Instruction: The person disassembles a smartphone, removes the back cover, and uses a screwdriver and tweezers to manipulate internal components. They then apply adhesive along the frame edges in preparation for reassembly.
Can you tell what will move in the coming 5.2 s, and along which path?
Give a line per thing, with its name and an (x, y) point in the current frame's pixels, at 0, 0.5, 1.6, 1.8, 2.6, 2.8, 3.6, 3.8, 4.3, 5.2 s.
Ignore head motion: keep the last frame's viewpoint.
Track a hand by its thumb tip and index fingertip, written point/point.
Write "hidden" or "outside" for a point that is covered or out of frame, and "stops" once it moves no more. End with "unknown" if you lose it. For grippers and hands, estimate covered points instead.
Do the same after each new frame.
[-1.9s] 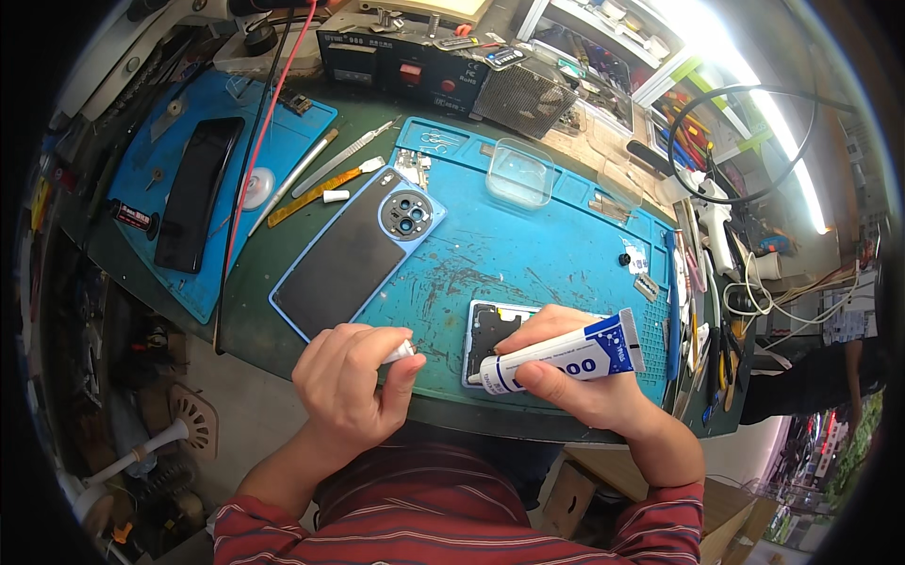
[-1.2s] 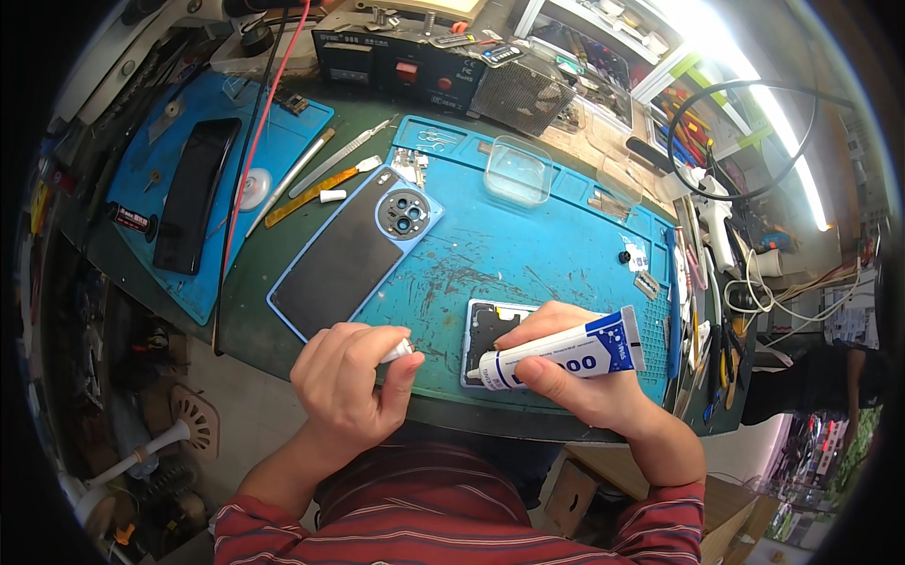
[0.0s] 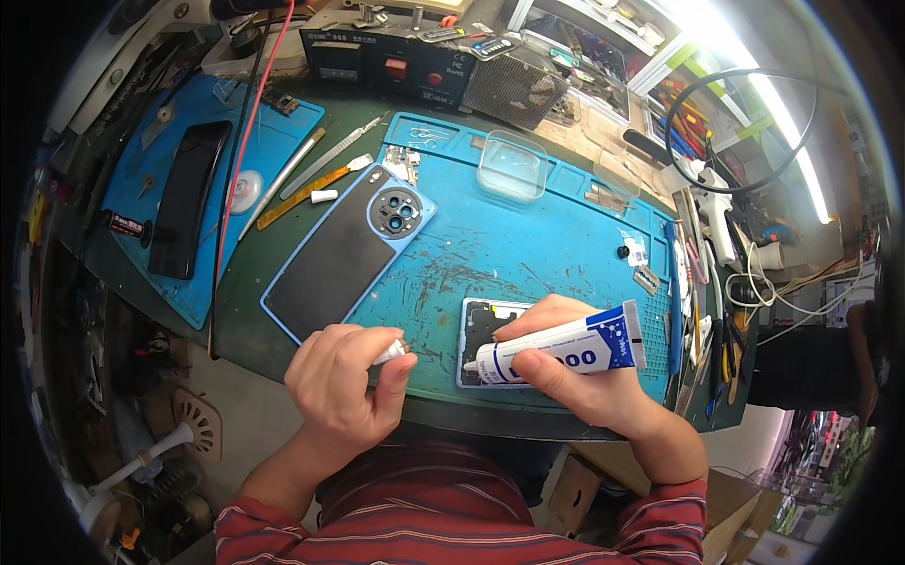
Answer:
white and blue B-7000 glue tube: (561, 349) (562, 346) (564, 339) (564, 339) (565, 331) (565, 331) (564, 324) (565, 323) (566, 319) (566, 314)
right hand: (507, 365)/(502, 339) (512, 360)/(500, 334) (517, 350)/(503, 323) (517, 348)/(504, 323) (516, 337)/(505, 317) (517, 335)/(506, 316) (518, 328)/(508, 307) (518, 327)/(508, 305) (515, 323)/(508, 300) (518, 312)/(510, 290)

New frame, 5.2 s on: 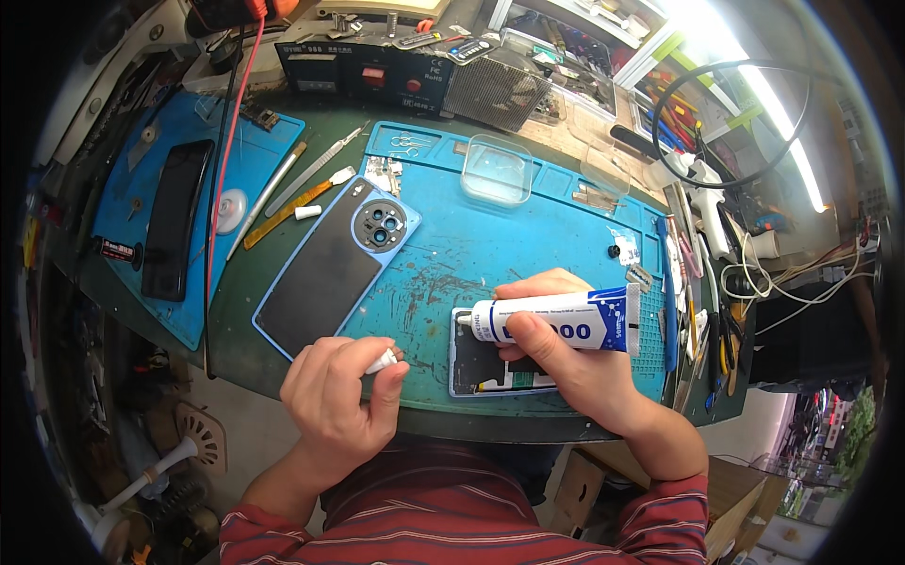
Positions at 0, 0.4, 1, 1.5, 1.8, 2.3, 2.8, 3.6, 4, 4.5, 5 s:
white and blue B-7000 glue tube: (556, 319) (556, 318) (557, 315) (564, 311) (599, 257) (550, 254) (547, 256) (553, 257) (553, 259) (558, 260) (565, 261)
right hand: (507, 321)/(499, 297) (508, 318)/(499, 295) (510, 314)/(501, 291) (518, 310)/(512, 291) (568, 249)/(544, 249) (512, 261)/(501, 262) (507, 264)/(499, 266) (515, 266)/(506, 267) (516, 268)/(508, 269) (523, 268)/(513, 268) (528, 266)/(523, 272)

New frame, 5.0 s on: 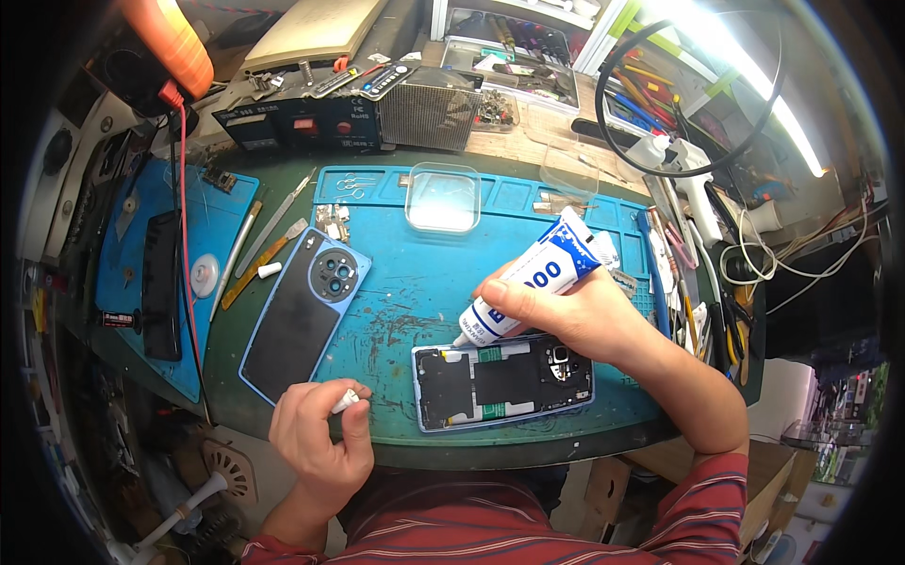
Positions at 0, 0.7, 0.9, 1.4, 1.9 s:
white and blue B-7000 glue tube: (529, 281) (540, 281) (543, 281) (552, 280) (562, 278)
right hand: (485, 295)/(488, 297) (498, 296)/(495, 295) (500, 290)/(502, 302) (507, 289)/(509, 301) (520, 293)/(515, 292)

